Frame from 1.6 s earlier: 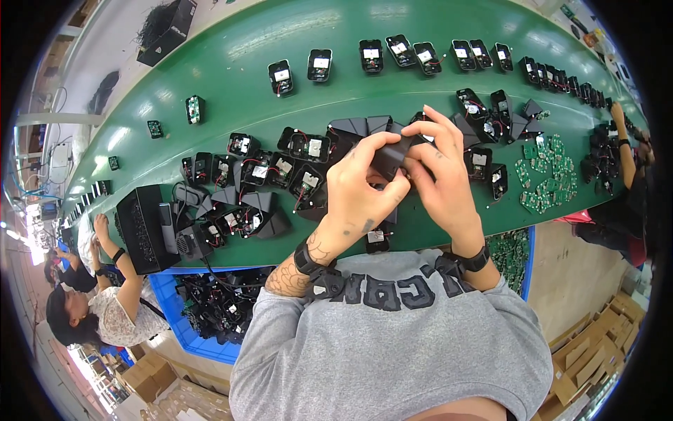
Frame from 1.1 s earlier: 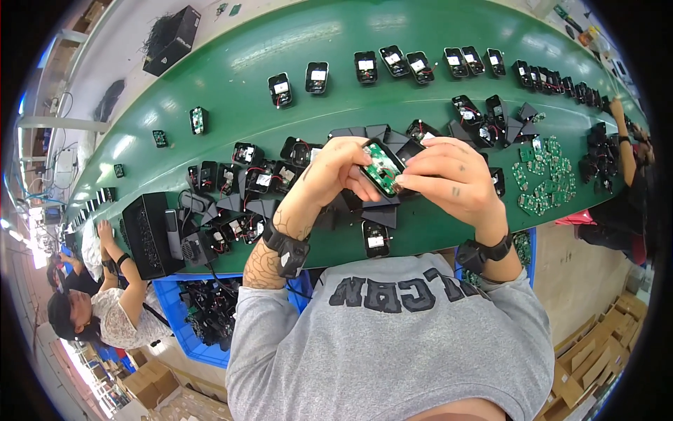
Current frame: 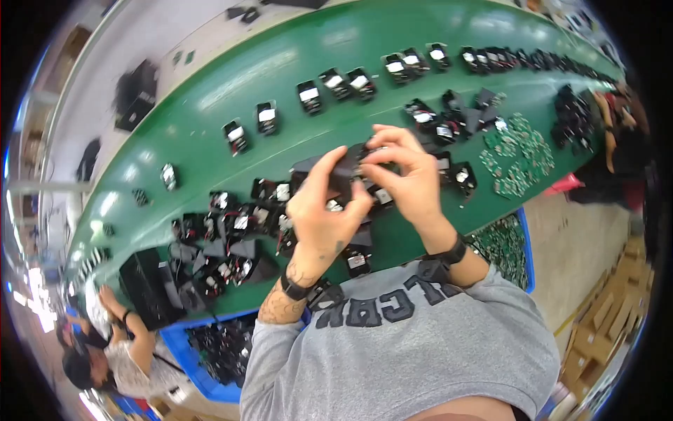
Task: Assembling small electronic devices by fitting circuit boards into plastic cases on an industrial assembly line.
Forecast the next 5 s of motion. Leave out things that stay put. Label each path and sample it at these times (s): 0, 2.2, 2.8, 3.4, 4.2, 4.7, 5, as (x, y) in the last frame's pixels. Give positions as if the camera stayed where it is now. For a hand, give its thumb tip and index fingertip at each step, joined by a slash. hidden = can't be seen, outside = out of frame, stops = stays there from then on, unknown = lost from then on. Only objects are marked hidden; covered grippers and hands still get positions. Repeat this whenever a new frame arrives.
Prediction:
black plastic case: (348, 168) (164, 200) stops
green circuit board: (360, 168) (163, 198) stops
black plastic case: (236, 137) (238, 141) (338, 183) (352, 190) stops
green circuit board: hidden (444, 153) (362, 212) (359, 197) (347, 195) stops
left hand: (355, 185)/(337, 150) (230, 141)/(224, 130) (319, 186)/(328, 155) (337, 200)/(334, 157) (359, 216)/(324, 156) (355, 214)/(318, 158) (353, 213)/(323, 158)
right hand: (365, 172)/(365, 164) (459, 147)/(460, 137) (372, 193)/(367, 182) (367, 176)/(360, 165) (358, 179)/(351, 166) (353, 183)/(350, 170) (348, 188)/(349, 158)

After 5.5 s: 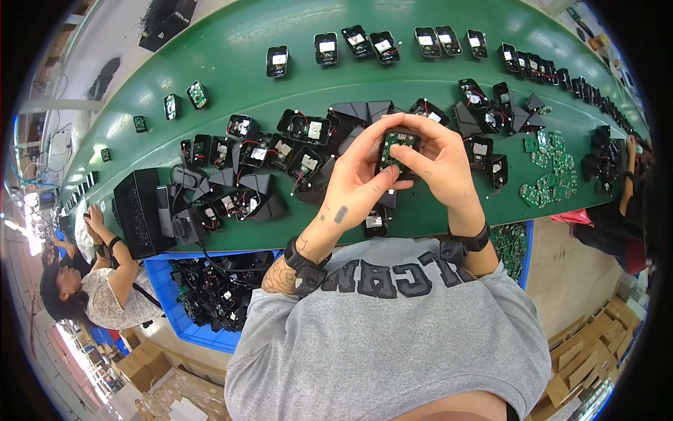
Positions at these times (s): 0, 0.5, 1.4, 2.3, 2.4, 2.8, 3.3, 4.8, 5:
black plastic case: (399, 153) (392, 142) (381, 140) (378, 143) (380, 144) (380, 137) (386, 160) (208, 104) (220, 92)
green circuit board: (397, 152) (391, 141) (380, 138) (388, 151) (389, 153) (391, 137) (386, 160) (210, 102) (220, 90)
left hand: (398, 169)/(396, 117) (403, 165)/(388, 103) (385, 150)/(371, 121) (382, 160)/(380, 129) (385, 162)/(381, 131) (387, 150)/(379, 125) (373, 151)/(386, 154) (208, 100)/(208, 84) (216, 81)/(219, 63)
right hand: (395, 151)/(390, 118) (397, 169)/(391, 159) (414, 146)/(405, 150) (402, 160)/(406, 162) (403, 158)/(404, 160) (409, 146)/(409, 135) (413, 166)/(406, 158) (535, 154)/(536, 146) (547, 156)/(551, 148)

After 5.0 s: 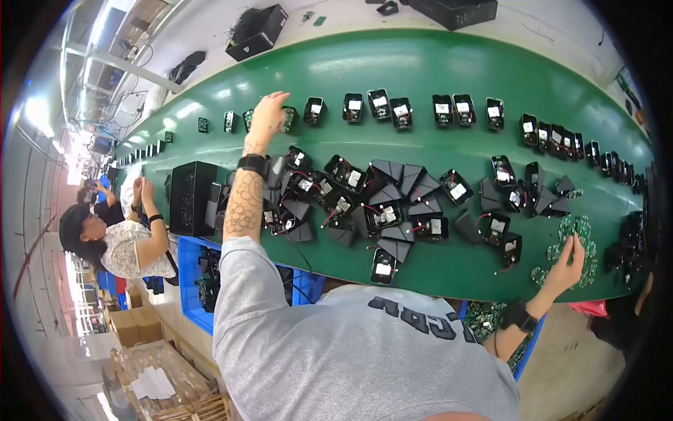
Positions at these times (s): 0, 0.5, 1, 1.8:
black plastic case: (314, 111) (319, 119) (421, 194) (421, 207)
green circuit board: hidden (527, 244) (475, 223) (441, 229)
left hand: (284, 110)/(289, 94) (307, 117)/(308, 103) (388, 200)/(400, 152) (412, 224)/(439, 179)
right hand: (569, 241)/(574, 233) (529, 251)/(535, 239) (490, 215)/(486, 202) (459, 215)/(457, 206)

